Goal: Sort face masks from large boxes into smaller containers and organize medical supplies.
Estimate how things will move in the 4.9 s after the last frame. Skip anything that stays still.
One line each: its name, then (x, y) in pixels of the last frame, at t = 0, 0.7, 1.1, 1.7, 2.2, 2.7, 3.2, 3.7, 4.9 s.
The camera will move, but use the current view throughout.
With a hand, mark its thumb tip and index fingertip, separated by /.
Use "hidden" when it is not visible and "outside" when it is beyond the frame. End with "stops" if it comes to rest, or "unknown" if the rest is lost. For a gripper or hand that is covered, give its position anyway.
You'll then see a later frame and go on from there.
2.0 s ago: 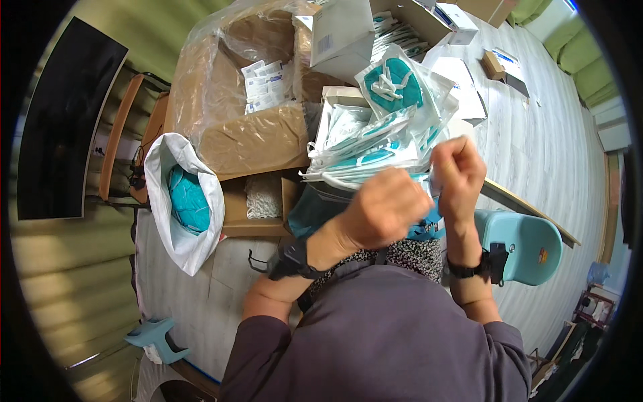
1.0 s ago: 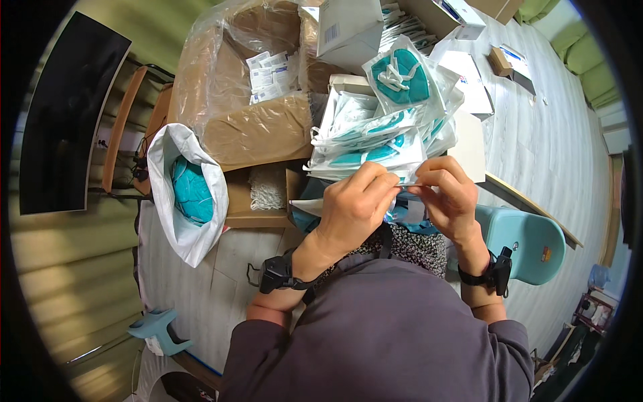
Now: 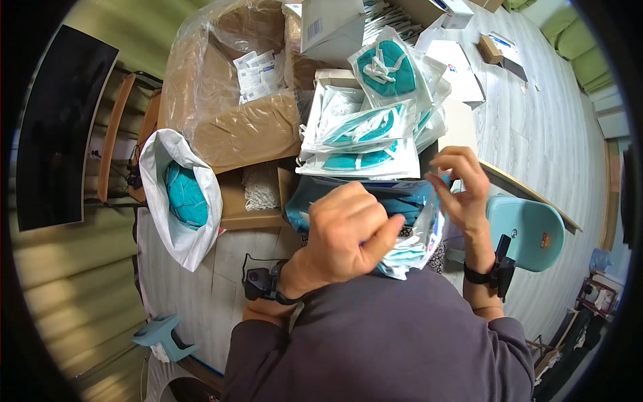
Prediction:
first bunch of white mask packets: (420, 233) (405, 191) (424, 206) (428, 165) (419, 125) (438, 126) (447, 131) (491, 112) (474, 36)
first bunch of teal masks: hidden hidden hidden hidden hidden hidden hidden (313, 90) (241, 171)
left hand: (397, 216)/(371, 229) (401, 194)/(404, 185) (431, 247)/(436, 247) (346, 95)/(376, 106) (329, 85)/(358, 71) (411, 116)/(418, 108) (425, 140)/(428, 123) (307, 108)/(296, 85) (245, 164)/(251, 130)
right hand: (431, 178)/(437, 164) (418, 190)/(426, 183) (478, 135)/(476, 146) (467, 164)/(456, 144) (434, 196)/(460, 149) (494, 149)/(481, 139) (498, 151)/(488, 144) (531, 148)/(523, 142) (514, 65)/(502, 64)

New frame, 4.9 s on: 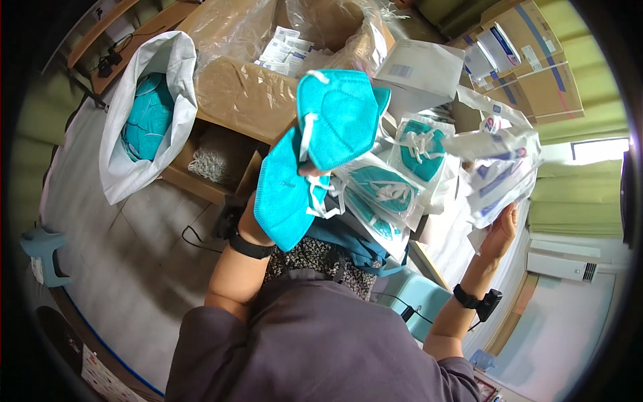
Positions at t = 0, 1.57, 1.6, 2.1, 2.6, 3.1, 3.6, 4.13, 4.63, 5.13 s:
first bunch of teal masks: (316, 151) (381, 155) (390, 155) (377, 176) (405, 176) (455, 178) stops
second bunch of white mask packets: (380, 196) (443, 165) (447, 165) (455, 169) (451, 189) (447, 201) (438, 219) (430, 207) (425, 241) (434, 223)
left hand: (305, 142)/(324, 115) (352, 90)/(376, 73) (362, 95)/(387, 70) (376, 165)/(373, 153) (440, 191)/(454, 169) (430, 199)/(431, 188) (429, 207)/(435, 203) (437, 249)/(447, 248) (436, 208)/(430, 205) (442, 235)/(450, 230)
right hand: (511, 199)/(504, 194) (445, 203)/(440, 199) (453, 202)/(446, 199) (463, 207)/(462, 198) (451, 211)/(463, 190) (453, 214)/(483, 194) (445, 215)/(458, 217) (432, 163)/(428, 169) (447, 200)/(446, 191) (442, 166)/(441, 177)

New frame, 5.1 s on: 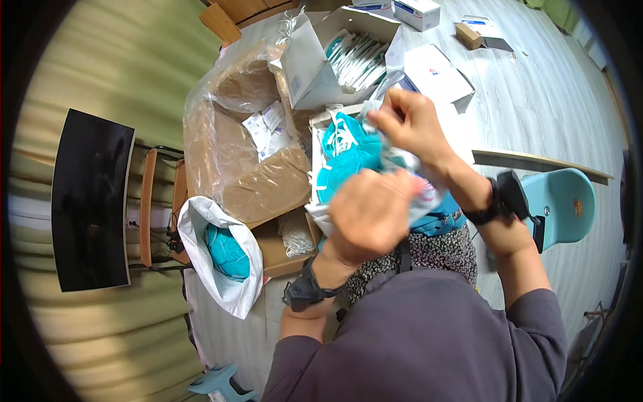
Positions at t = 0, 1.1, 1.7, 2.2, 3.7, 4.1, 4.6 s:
second bunch of white mask packets: (407, 171) (404, 193) (394, 177) (412, 133) (243, 114) (265, 132) (265, 132)
second bunch of teal masks: hidden (344, 192) (305, 193) (237, 242) (229, 264) (271, 196) (326, 178)
left hand: (407, 182)/(402, 175) (388, 207)/(376, 175) (360, 186)/(341, 174) (307, 188)/(299, 180) (226, 236)/(227, 230) (333, 123)/(323, 116) (376, 157)/(364, 130)
right hand: (372, 116)/(388, 121) (426, 179)/(413, 164) (425, 176)/(411, 164) (419, 160)/(415, 149) (310, 89)/(313, 87) (398, 101)/(407, 103) (381, 109)/(394, 105)

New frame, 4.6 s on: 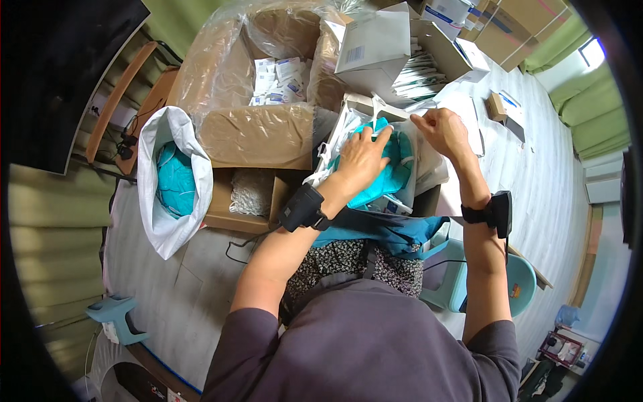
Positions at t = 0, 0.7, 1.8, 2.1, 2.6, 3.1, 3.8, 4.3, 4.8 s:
second bunch of teal masks: (380, 161) (365, 137) stops
third bunch of white mask packets: (430, 156) (446, 141) (433, 164) (435, 143) (444, 154) (438, 139) (438, 179) (445, 173) (435, 205)
single packaged teal mask: hidden hidden (392, 102) (435, 138) hidden hidden hidden hidden hidden
left hand: (383, 160)/(387, 131) (379, 145)/(382, 125) (384, 113)/(385, 99) (416, 161)/(433, 134) (409, 181)/(446, 146) (405, 159)/(425, 146) (424, 196)/(434, 138) (429, 179)/(452, 136) (443, 185)/(445, 168)
right hand: (414, 123)/(424, 126) (489, 136)/(488, 139) (475, 152)/(474, 140) (476, 152)/(471, 143) (486, 151)/(484, 141) (525, 169)/(496, 135) (438, 194)/(450, 150) (455, 162)/(473, 150) (457, 167)/(465, 167)

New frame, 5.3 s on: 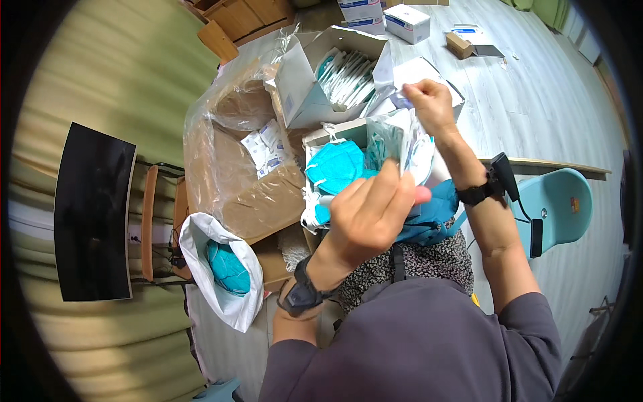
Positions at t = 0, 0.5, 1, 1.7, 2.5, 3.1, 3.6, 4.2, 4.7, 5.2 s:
third bunch of white mask packets: (412, 151) (400, 178) (391, 185) (413, 196) (406, 199) (373, 190) (359, 195) (360, 167) (365, 89) (387, 90)
left hand: (422, 187)/(409, 174) (393, 179)/(377, 172) (382, 174)/(381, 164) (397, 203)/(386, 195) (403, 206)/(405, 187) (326, 157)/(339, 163) (327, 168)/(348, 167) (312, 168)/(342, 168) (359, 174)/(311, 129) (330, 149)/(322, 136)
right hand: (403, 86)/(403, 94) (400, 148)/(404, 134) (389, 166)/(400, 154) (424, 90)/(400, 97) (393, 131)/(405, 134) (465, 112)/(477, 78) (395, 196)/(380, 190) (396, 153)/(376, 151) (423, 79)/(410, 70) (457, 78)/(441, 65)

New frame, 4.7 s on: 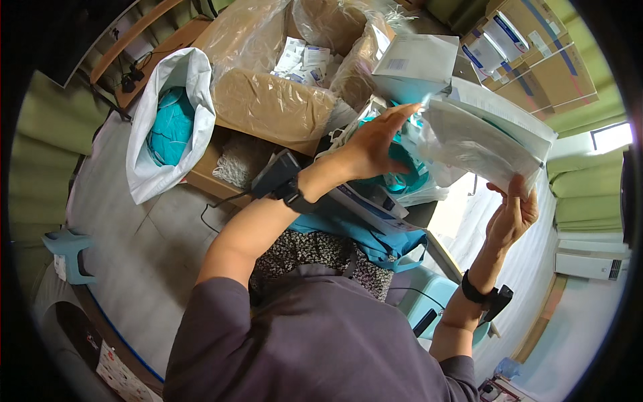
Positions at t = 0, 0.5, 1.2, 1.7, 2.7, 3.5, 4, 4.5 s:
third bunch of white mask packets: (482, 136) (496, 156) (513, 176) (505, 133) hidden hidden hidden hidden
third bunch of teal masks: (404, 166) (407, 172) (461, 158) (404, 163) (400, 169) (380, 161) (379, 156) (418, 104)
fourth bunch of white mask packets: (438, 171) (438, 171) (438, 171) (438, 171) (438, 171) (438, 171) (445, 179) (455, 188)
left hand: (405, 170)/(419, 106) (425, 137)/(433, 125) (447, 169)/(440, 158) (414, 180)/(410, 127) (419, 143)/(430, 125) (391, 184)/(397, 167) (390, 179)/(400, 167) (457, 165)/(459, 145)
right hand: (519, 179)/(517, 165) (523, 196)/(522, 180) (531, 208)/(532, 195) (516, 178)/(508, 170) (424, 159)/(425, 144) (448, 182)/(435, 159) (472, 170)/(476, 165) (491, 179)/(497, 175)

